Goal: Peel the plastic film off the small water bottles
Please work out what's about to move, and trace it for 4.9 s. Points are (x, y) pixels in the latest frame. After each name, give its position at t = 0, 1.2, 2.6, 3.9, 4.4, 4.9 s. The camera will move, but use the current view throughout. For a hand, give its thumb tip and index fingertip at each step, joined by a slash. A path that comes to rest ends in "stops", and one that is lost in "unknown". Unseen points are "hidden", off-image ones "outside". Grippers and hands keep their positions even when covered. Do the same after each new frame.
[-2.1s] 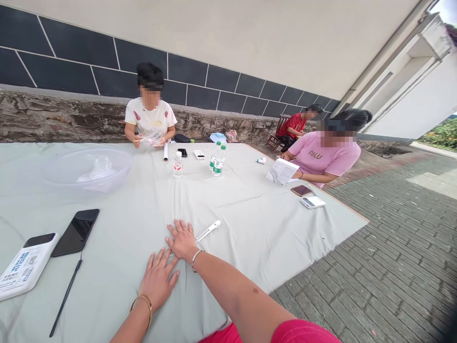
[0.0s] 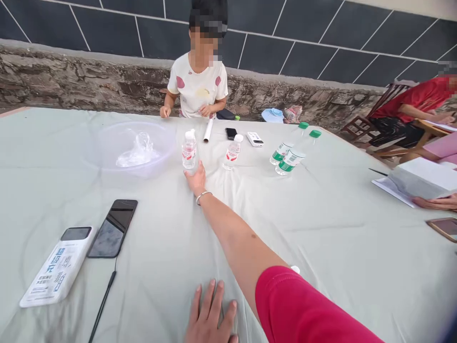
white utility knife: (276, 273) (276, 273) outside (270, 273) stops
left hand: (238, 333)/(235, 302) outside/(207, 307) (200, 308)/(193, 285) (204, 308)/(199, 288) (209, 309)/(203, 291) (209, 307)/(203, 291)
right hand: (185, 171)/(200, 160) outside/(204, 328) outside (239, 296)/(238, 307) (234, 297)/(236, 313) (235, 321)/(237, 336)

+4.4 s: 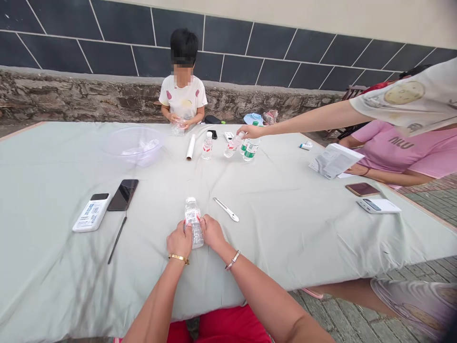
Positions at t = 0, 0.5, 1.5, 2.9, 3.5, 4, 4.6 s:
small water bottle with red label: (193, 223) (193, 223) (195, 222) (198, 220) (195, 231) (196, 230) (203, 227)
left hand: (187, 224)/(185, 222) (187, 224)/(186, 223) (190, 224)/(189, 226) (194, 228)/(191, 233) (179, 207)/(180, 215) (171, 207)/(167, 221) (184, 211)/(184, 220)
right hand: (202, 218)/(203, 227) (201, 227)/(203, 237) (201, 237)/(202, 244) (205, 230)/(205, 213) (209, 242)/(200, 221) (210, 239)/(201, 221) (219, 232)/(205, 235)

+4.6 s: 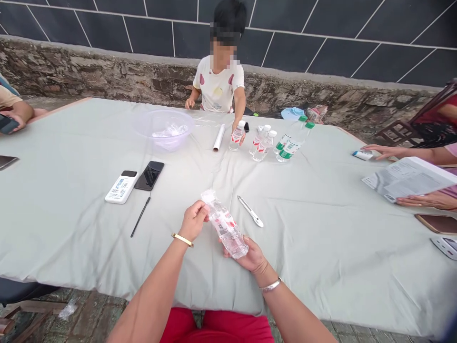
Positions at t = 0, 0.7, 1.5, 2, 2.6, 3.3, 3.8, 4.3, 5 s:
small water bottle with red label: (225, 227) (238, 225) (226, 230) (226, 231) (223, 224) (214, 221) (211, 231) (204, 227) (190, 224)
left hand: (208, 205)/(207, 215) (204, 206)/(202, 212) (197, 204)/(197, 211) (197, 208)/(195, 219) (198, 205)/(196, 212) (190, 210)/(191, 220) (190, 205)/(192, 214) (187, 209)/(198, 215) (182, 209)/(190, 213)
right hand: (242, 236)/(225, 234) (253, 229)/(233, 236) (246, 244)/(229, 243) (237, 243)/(225, 219) (227, 244)/(232, 216) (224, 240)/(225, 217) (225, 238)/(214, 225) (223, 224)/(203, 237) (218, 242)/(218, 252)

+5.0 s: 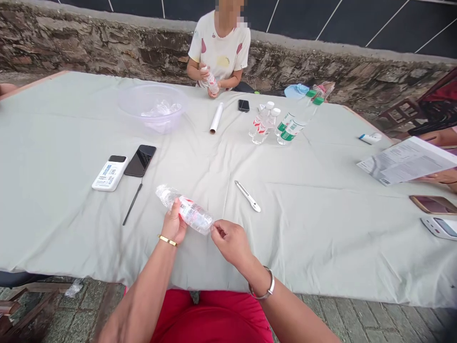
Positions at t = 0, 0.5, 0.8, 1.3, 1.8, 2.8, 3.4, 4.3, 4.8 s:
small water bottle with red label: (186, 211) (185, 208) (183, 204) (182, 202) (191, 207) (194, 199) (199, 209) (198, 198) (211, 188)
clear plastic film: (193, 214) (193, 213) (192, 210) (193, 211) (201, 222) (193, 218) (185, 222) (180, 209) (185, 204)
left hand: (177, 196)/(186, 200) (171, 191)/(181, 196) (171, 190)/(181, 193) (173, 191)/(180, 188) (186, 190)/(184, 193) (200, 204)/(188, 205) (172, 203)/(173, 212) (166, 191)/(168, 196) (170, 189)/(168, 194)
right hand: (215, 228)/(215, 237) (220, 228)/(220, 236) (219, 224)/(218, 229) (219, 226)/(221, 223) (223, 221)/(219, 225) (189, 242)/(188, 244) (200, 206)/(202, 193) (196, 207)/(202, 189) (209, 192)/(215, 178)

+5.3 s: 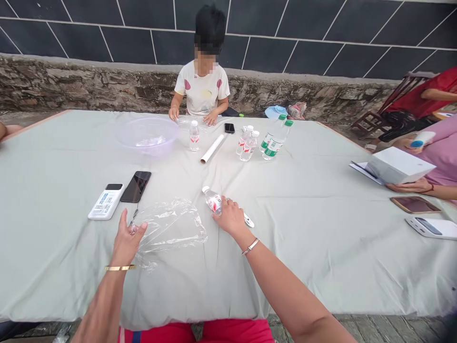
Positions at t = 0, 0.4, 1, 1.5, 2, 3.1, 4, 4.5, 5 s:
small water bottle with red label: (215, 203) (217, 191) (223, 186) (223, 186) (223, 186) (223, 186) (226, 146) stops
clear plastic film: (170, 229) (175, 227) (186, 229) (176, 223) (193, 229) (151, 141) stops
left hand: (147, 224)/(134, 212) (139, 241)/(152, 221) (169, 237)/(168, 247) (160, 203)/(153, 204) (184, 216)/(189, 225) (146, 121)/(146, 128) (196, 214)/(199, 217) stops
right hand: (214, 214)/(222, 197) (214, 199)/(221, 187) (191, 249)/(190, 209) (198, 244)/(201, 247) (198, 221)/(198, 213) (234, 208)/(231, 202) (221, 155)/(230, 153) (200, 194)/(194, 191) (191, 165)/(193, 158)

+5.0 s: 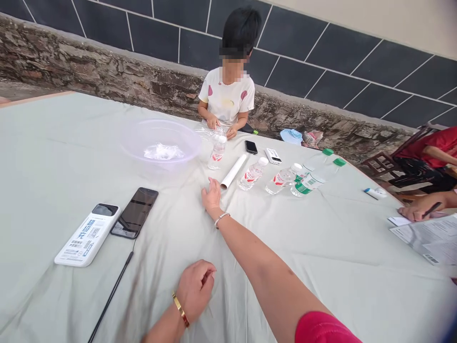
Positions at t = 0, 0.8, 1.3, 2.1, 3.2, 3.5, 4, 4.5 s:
small water bottle with red label: (216, 153) (211, 224) (218, 307) (204, 290) (205, 292) (208, 296) (199, 292) (205, 294)
white utility knife: (269, 273) (269, 273) (269, 273) (239, 277) (281, 279) stops
clear plastic film: hidden (211, 216) (210, 276) (204, 264) (203, 267) (213, 274) (207, 270) (212, 276)
left hand: (210, 274)/(215, 278) (191, 249)/(192, 247) (207, 271)/(213, 281) (199, 264)/(188, 256) (195, 265)/(182, 249) (198, 269)/(186, 251) (200, 267)/(181, 249) (208, 275)/(187, 252)
right hand: (206, 189)/(208, 180) (204, 234)/(207, 220) unknown

